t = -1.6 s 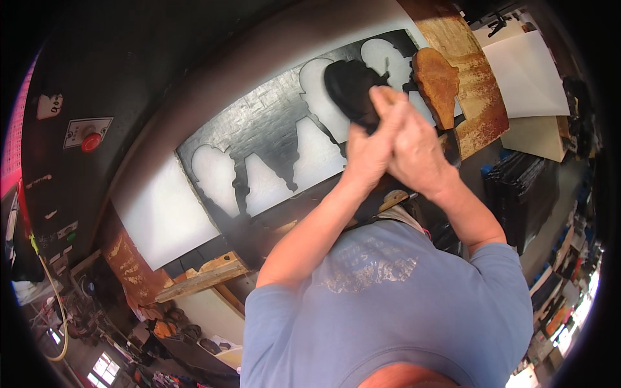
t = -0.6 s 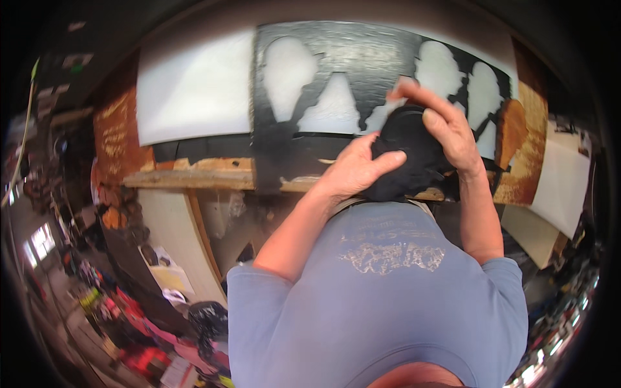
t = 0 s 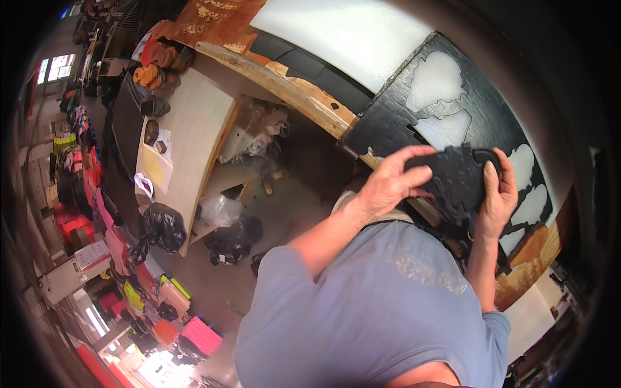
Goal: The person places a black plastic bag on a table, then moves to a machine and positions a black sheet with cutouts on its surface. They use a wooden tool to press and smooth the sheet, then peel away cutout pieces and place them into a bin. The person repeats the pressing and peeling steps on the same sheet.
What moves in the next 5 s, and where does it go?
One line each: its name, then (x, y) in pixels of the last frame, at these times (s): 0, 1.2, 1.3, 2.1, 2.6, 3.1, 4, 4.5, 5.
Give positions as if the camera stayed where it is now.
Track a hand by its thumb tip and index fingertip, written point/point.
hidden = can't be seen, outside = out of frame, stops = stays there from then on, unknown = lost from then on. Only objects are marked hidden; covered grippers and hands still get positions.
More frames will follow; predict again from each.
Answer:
stack of black cut pieces: (454, 181) (202, 135) (194, 139) stops
wooden cutting die: hidden hidden hidden (536, 236) (529, 245) (514, 155) (486, 127) (484, 130) (482, 135)
black sheet with cutouts: (471, 134) (471, 134) (471, 134) (459, 160) (458, 157) (459, 157) (457, 164) stops
left hand: (426, 171)/(432, 153) (191, 130)/(186, 134) (186, 131)/(179, 136) (467, 93)/(474, 74) (463, 88)/(470, 70) (462, 85)/(470, 71) (449, 156)/(490, 104) (442, 156)/(488, 107) (441, 161)/(487, 115)
right hand: (486, 167)/(489, 150) (475, 135)/(481, 121) (471, 138)/(477, 122) (524, 221)/(546, 225) (521, 239)/(544, 233) (497, 156)/(527, 135) (510, 140)/(513, 139) (512, 144)/(513, 143) (505, 148)/(510, 138)

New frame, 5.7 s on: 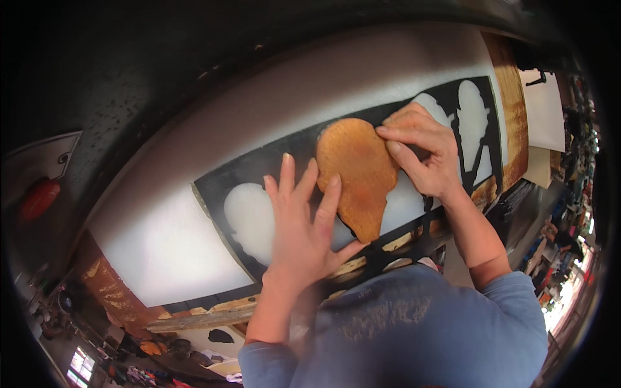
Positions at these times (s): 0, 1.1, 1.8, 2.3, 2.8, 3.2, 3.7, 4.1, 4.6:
wooden cutting die: (357, 175) (316, 141) stops
black sheet with cutouts: (367, 209) (362, 212) (356, 218) (357, 223) (352, 215) (377, 241) (420, 225) (446, 204) (461, 191)
white cutting board: (306, 170) (295, 176) (297, 195) (296, 201) (295, 195) (333, 233) (395, 214) (434, 200) (468, 187)
worn wooden sliding table: (335, 262) (339, 254) (334, 252) (332, 255) (327, 247) (355, 256) (375, 240) (435, 205) (461, 178)
left hand: (357, 240)/(343, 173) (341, 266)/(343, 270) (339, 254)/(338, 258) (339, 252)/(337, 258) (337, 249)/(335, 256) (332, 248)/(331, 253) (345, 241)/(335, 241) (358, 233)/(346, 233) (328, 224)/(305, 225)
right hand: (392, 143)/(380, 133) (415, 171)/(414, 160) (371, 205)/(384, 190) (361, 211)/(389, 193) (354, 192)/(383, 171) (523, 177)/(512, 172) (508, 168)/(500, 172) (494, 169)/(485, 169) (464, 177)/(460, 177)

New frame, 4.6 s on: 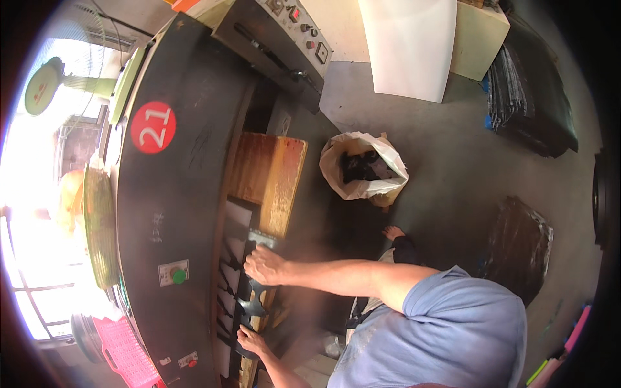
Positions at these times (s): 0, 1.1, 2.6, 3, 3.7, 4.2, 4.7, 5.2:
black sheet with cutouts: (241, 286) (236, 277) (219, 321) stops
stack of black cut pieces: hidden hidden (219, 304) (217, 308) (214, 306) (214, 303) (193, 258) (207, 301)
white cutting board: (229, 286) (218, 274) (208, 314) stops
worn wooden sliding table: (254, 272) (252, 293) (225, 341) stops
left hand: (240, 325)/(243, 328) (252, 327)/(258, 333) (224, 329)/(232, 321) (216, 325)/(219, 317) (218, 318)/(217, 315) (221, 317)/(219, 316) (226, 317)/(226, 313) (208, 310)/(211, 302)
right hand: (250, 272)/(255, 271) (255, 272)/(260, 270) (222, 295)/(210, 282) (233, 319)/(214, 305) (224, 318)/(212, 306) (221, 309)/(218, 305) (178, 248)/(188, 250) (216, 322)/(210, 315)

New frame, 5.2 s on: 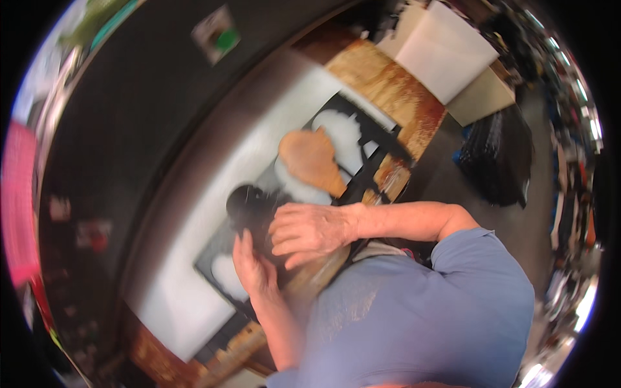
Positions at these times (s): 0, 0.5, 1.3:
stack of black cut pieces: (252, 211) (222, 213) (196, 235)
left hand: (243, 231)/(247, 217) (219, 224)/(217, 217) (193, 241)/(201, 241)
right hand: (289, 251)/(282, 237) (307, 186)/(305, 157) (392, 87)/(390, 81)

